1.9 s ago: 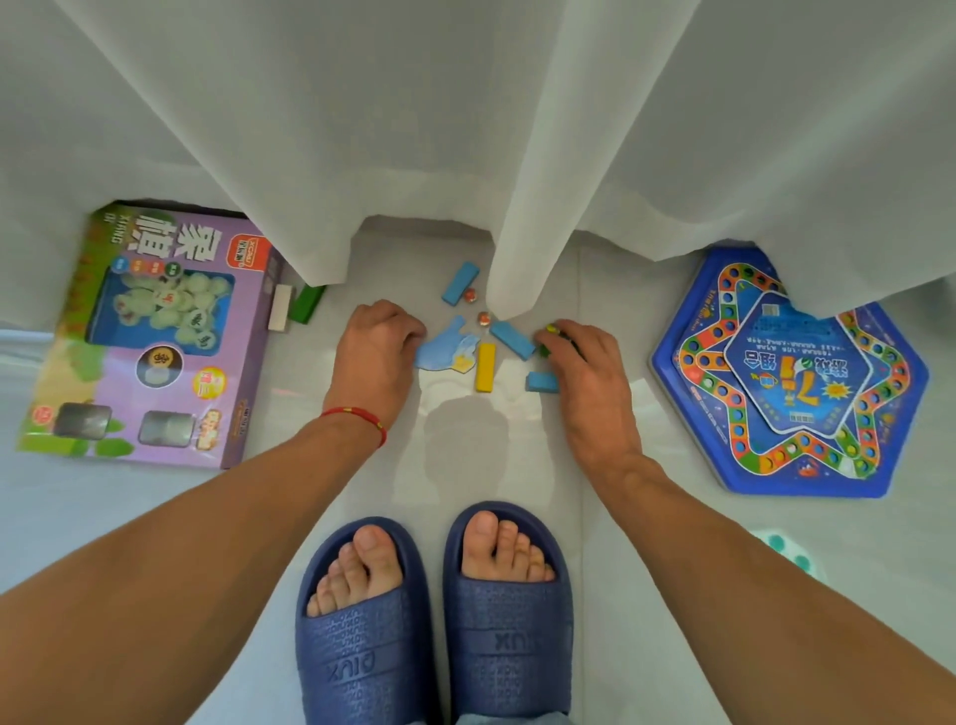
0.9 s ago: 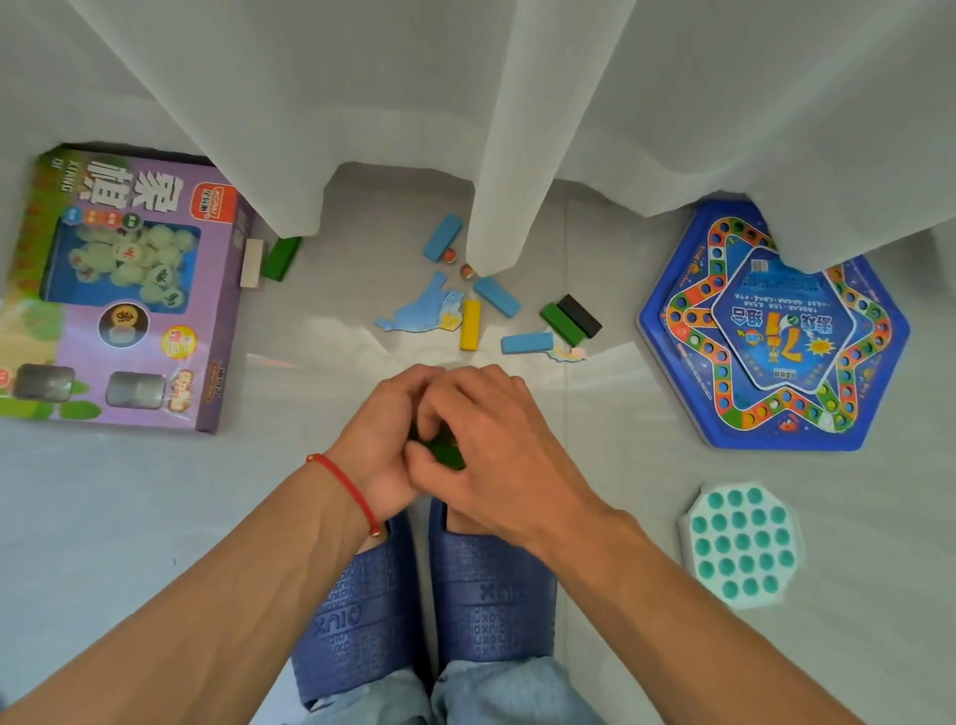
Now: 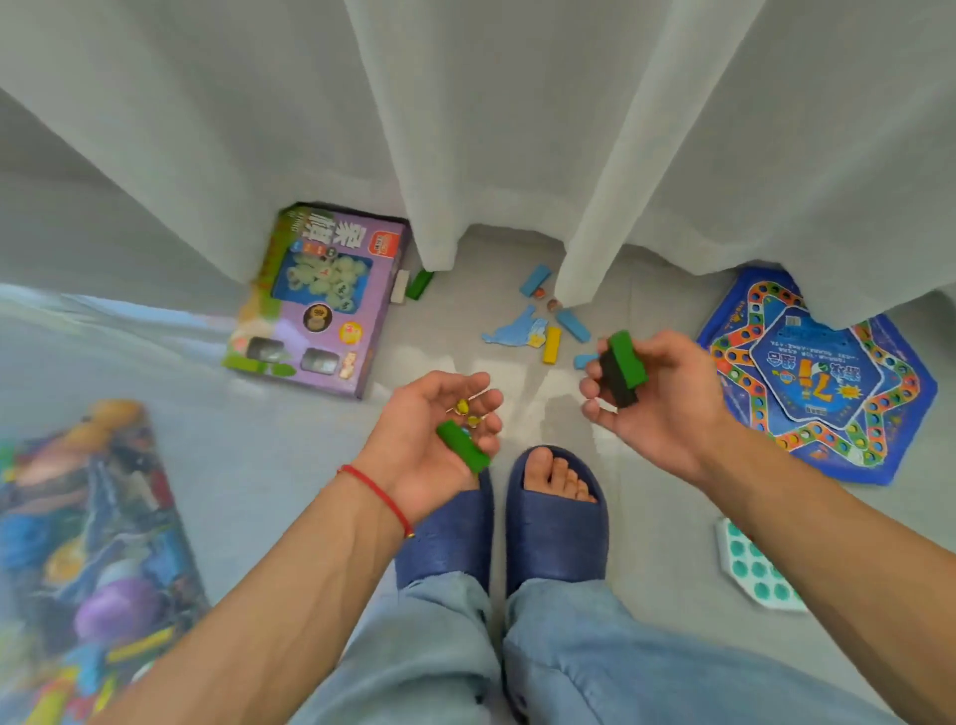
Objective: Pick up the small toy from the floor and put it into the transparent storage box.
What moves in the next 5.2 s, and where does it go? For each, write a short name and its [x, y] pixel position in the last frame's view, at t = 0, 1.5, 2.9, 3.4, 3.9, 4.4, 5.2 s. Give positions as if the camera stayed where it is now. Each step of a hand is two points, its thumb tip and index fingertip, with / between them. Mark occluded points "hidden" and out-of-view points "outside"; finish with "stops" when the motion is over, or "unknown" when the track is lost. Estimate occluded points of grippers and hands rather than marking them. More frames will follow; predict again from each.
white and teal pop-it toy: [759, 565] [761, 548] outside outside stops
white and green blocks: [411, 284] [411, 284] [411, 284] [411, 284] [411, 284] [418, 277] [473, 353]
light blue block: [535, 280] [535, 280] [535, 280] [535, 280] [535, 280] [535, 280] [561, 308]
left hand: [479, 387]/[493, 387] outside/[930, 467] outside [6, 523]/[27, 490] [440, 390]/[437, 369] [437, 310]/[432, 276] [479, 362]/[467, 323]
right hand: [627, 345]/[601, 351] [773, 537]/[821, 524] outside [219, 409]/[186, 354] [616, 365]/[606, 339] [552, 309]/[548, 284] [570, 318]/[560, 305]

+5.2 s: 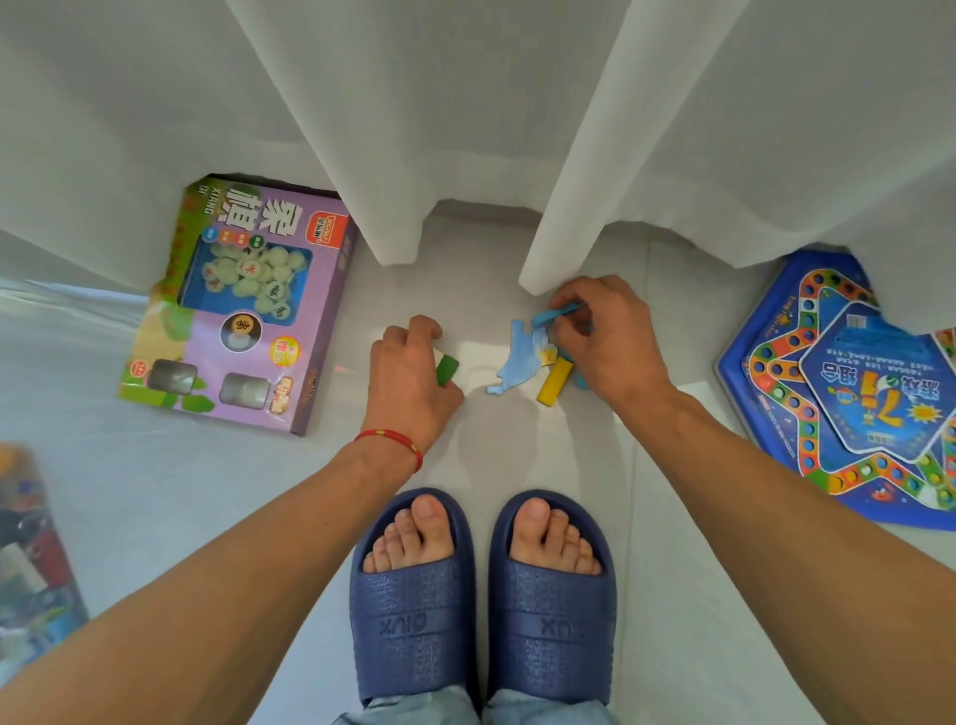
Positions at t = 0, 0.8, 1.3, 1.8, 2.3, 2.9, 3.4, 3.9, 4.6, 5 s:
white and green blocks: [445, 369] [494, 341] [421, 442] [276, 645] hidden hidden hidden hidden hidden hidden
flat blue puzzle piece: [523, 357] [525, 355] [505, 359] [360, 522] outside hidden hidden hidden hidden hidden
yellow block: [554, 381] [554, 381] [554, 381] [554, 381] [554, 381] [554, 381] [554, 381] [526, 416] outside outside
light blue block: [556, 314] [717, 377] [643, 416] [627, 600] hidden hidden hidden hidden hidden hidden
pair of light blue blocks: [590, 360] [590, 360] [590, 360] [590, 360] [590, 360] [590, 360] [590, 360] [601, 430] outside outside
small colorful puzzle piece: [641, 397] [641, 397] [643, 390] [599, 519] hidden hidden hidden hidden hidden hidden
left hand: [453, 381]/[437, 332] [528, 330]/[501, 344] [527, 390]/[478, 326] [367, 528]/[380, 514] outside outside [530, 434]/[519, 393] [525, 424]/[508, 414] outside outside
right hand: [568, 324]/[555, 308] [698, 344]/[666, 378] [634, 403]/[656, 406] [574, 492]/[602, 533] unknown

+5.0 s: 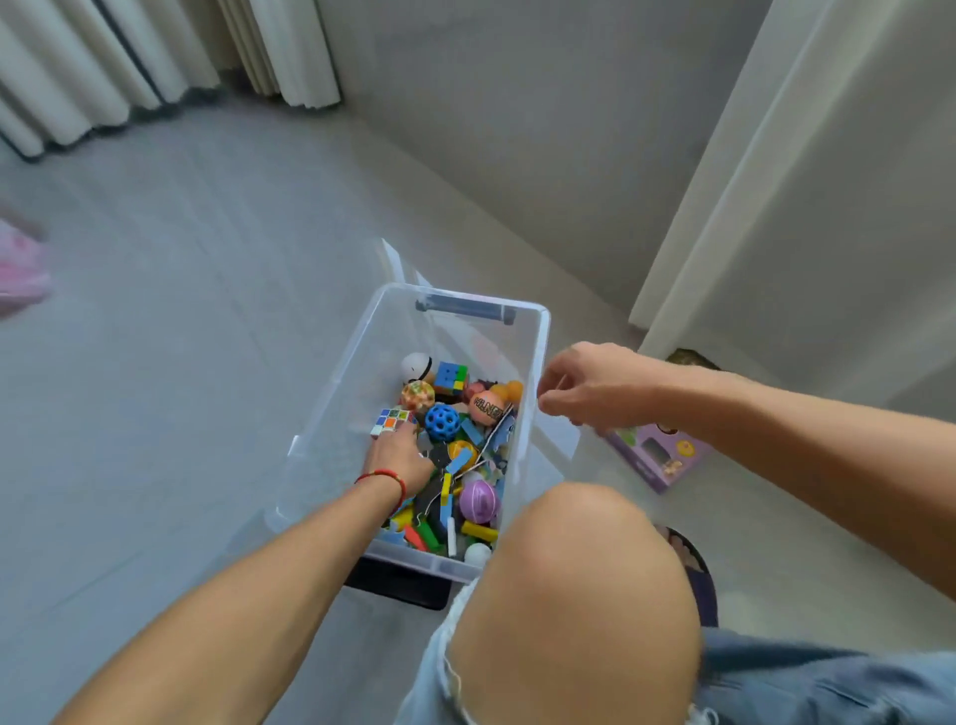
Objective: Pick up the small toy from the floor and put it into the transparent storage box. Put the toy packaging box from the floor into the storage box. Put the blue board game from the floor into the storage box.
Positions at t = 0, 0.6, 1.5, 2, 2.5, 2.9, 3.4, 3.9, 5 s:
purple chess packaging box: [665, 445] [665, 445] [675, 411] [670, 415] [638, 371] [430, 365] [451, 450] [449, 444] hidden
white and teal pop-it toy: hidden [469, 453] [487, 430] [487, 430] [487, 430] [487, 430] hidden hidden hidden
left hand: [426, 461]/[415, 431] [476, 479]/[485, 452] [564, 411]/[560, 376] [564, 429]/[562, 377] [622, 390]/[562, 365] [388, 397]/[357, 391] [436, 463]/[401, 414] [477, 474]/[462, 451] outside
right hand: [547, 396]/[546, 406] [585, 404]/[575, 411] [656, 452]/[684, 442] [672, 482]/[670, 461] [652, 457]/[666, 445] [548, 393]/[539, 347] [607, 407]/[590, 383] [686, 442]/[665, 424] outside

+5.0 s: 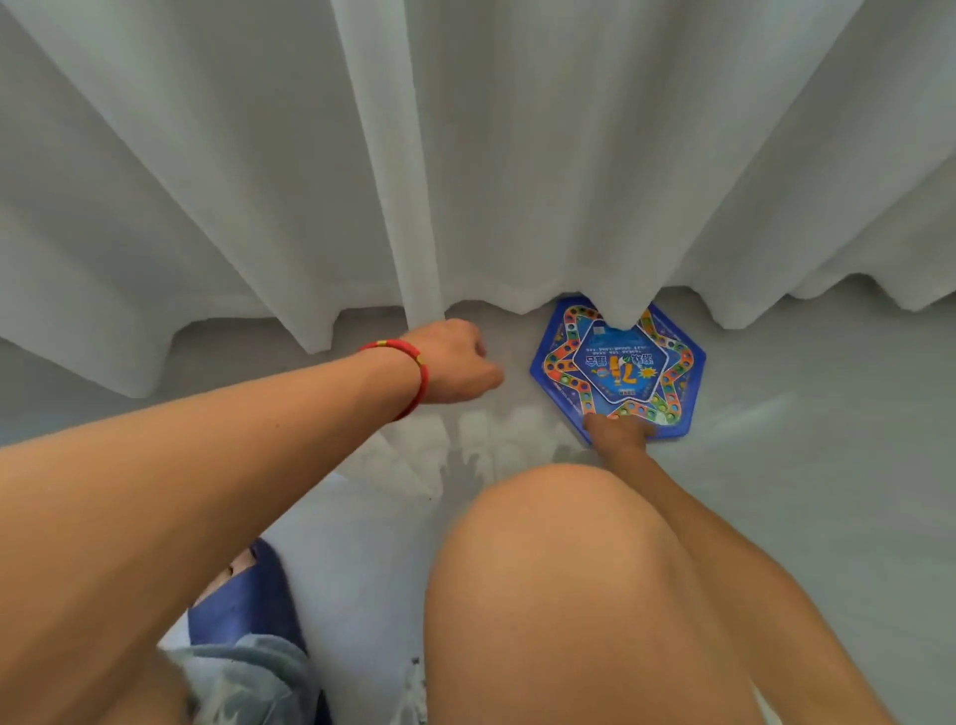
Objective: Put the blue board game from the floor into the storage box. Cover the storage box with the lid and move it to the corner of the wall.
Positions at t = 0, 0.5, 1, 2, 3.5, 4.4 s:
blue hexagonal board game: [618, 368] [619, 358] [295, 395] outside outside outside
left hand: [494, 368]/[483, 359] [438, 372]/[430, 345] [51, 424]/[79, 416] outside outside unknown
right hand: [589, 420]/[643, 432] [588, 400]/[604, 398] [376, 358]/[381, 373] outside outside outside

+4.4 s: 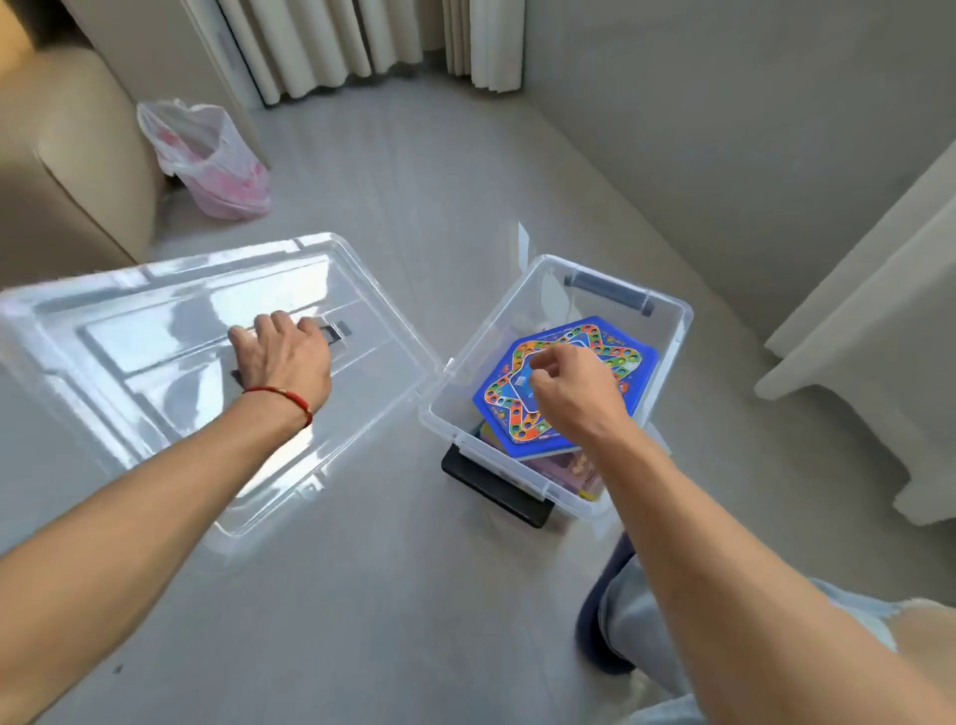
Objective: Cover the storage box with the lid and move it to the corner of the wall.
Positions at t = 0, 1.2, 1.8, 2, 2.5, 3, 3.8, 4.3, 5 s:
blue hexagonal board game: [565, 386] [565, 386] [565, 386] [565, 386] [565, 386] [565, 386] [597, 310] [633, 56] outside
transparent storage box: [557, 386] [552, 401] [538, 432] [554, 418] [598, 374] [593, 339] [604, 339] [629, 142] outside
transparent lid with black handle: [239, 374] [563, 384] [544, 408] [556, 394] [602, 350] [614, 300] [610, 296] [647, 26] outside
left hand: [295, 363]/[294, 342] [579, 377]/[565, 341] [560, 406]/[573, 372] [560, 394]/[575, 364] [591, 354]/[616, 332] [579, 297]/[584, 273] [495, 303]/[469, 322] [471, 41]/[452, 116] outside
right hand: [547, 374]/[532, 366] [620, 453]/[638, 446] [654, 347]/[679, 379] [654, 341]/[687, 371] [716, 347]/[744, 350] [708, 305]/[717, 295] [703, 312]/[718, 322] [757, 88]/[782, 110] outside

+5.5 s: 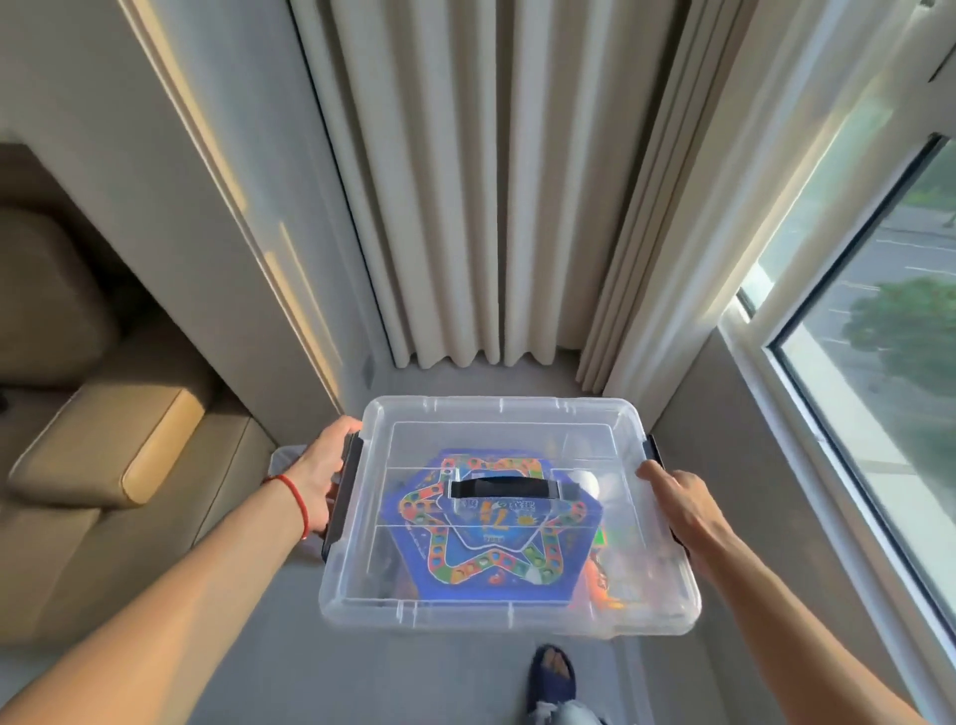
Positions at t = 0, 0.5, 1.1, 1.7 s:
blue hexagonal board game: [493, 523] [469, 318] [445, 316] [433, 388]
transparent storage box: [508, 520] [481, 313] [446, 298] [430, 372]
transparent lid with black handle: [508, 505] [479, 306] [444, 296] [427, 372]
left hand: [371, 425]/[375, 459] [382, 284]/[388, 308] [394, 318]/[397, 322] [399, 408]/[410, 412]
right hand: [639, 468]/[649, 501] [551, 259]/[565, 285] [470, 264]/[479, 269] [434, 336]/[433, 337]

